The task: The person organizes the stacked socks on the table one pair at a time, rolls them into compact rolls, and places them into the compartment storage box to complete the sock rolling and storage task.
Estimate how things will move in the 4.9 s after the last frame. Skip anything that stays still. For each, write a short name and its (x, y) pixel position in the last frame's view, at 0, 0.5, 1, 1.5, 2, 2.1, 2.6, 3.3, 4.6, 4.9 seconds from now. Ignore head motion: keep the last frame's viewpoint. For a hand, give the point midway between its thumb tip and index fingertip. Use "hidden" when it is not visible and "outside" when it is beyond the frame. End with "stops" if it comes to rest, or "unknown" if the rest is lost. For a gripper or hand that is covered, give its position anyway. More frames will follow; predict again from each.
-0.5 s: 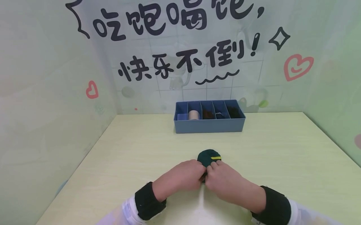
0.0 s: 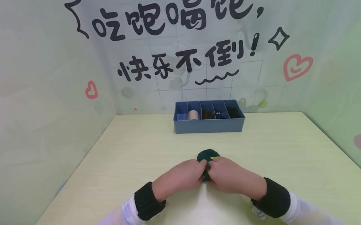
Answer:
dark green pair of socks: (208, 162) (209, 164) (205, 165) (204, 166) (205, 168) (205, 168) (204, 168) (207, 169) stops

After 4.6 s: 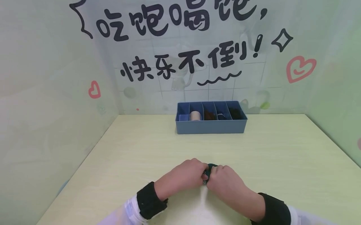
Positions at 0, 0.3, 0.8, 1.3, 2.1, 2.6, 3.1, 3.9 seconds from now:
dark green pair of socks: (209, 172) (209, 172) (210, 175) (209, 174) (209, 177) (213, 180) (214, 183) hidden

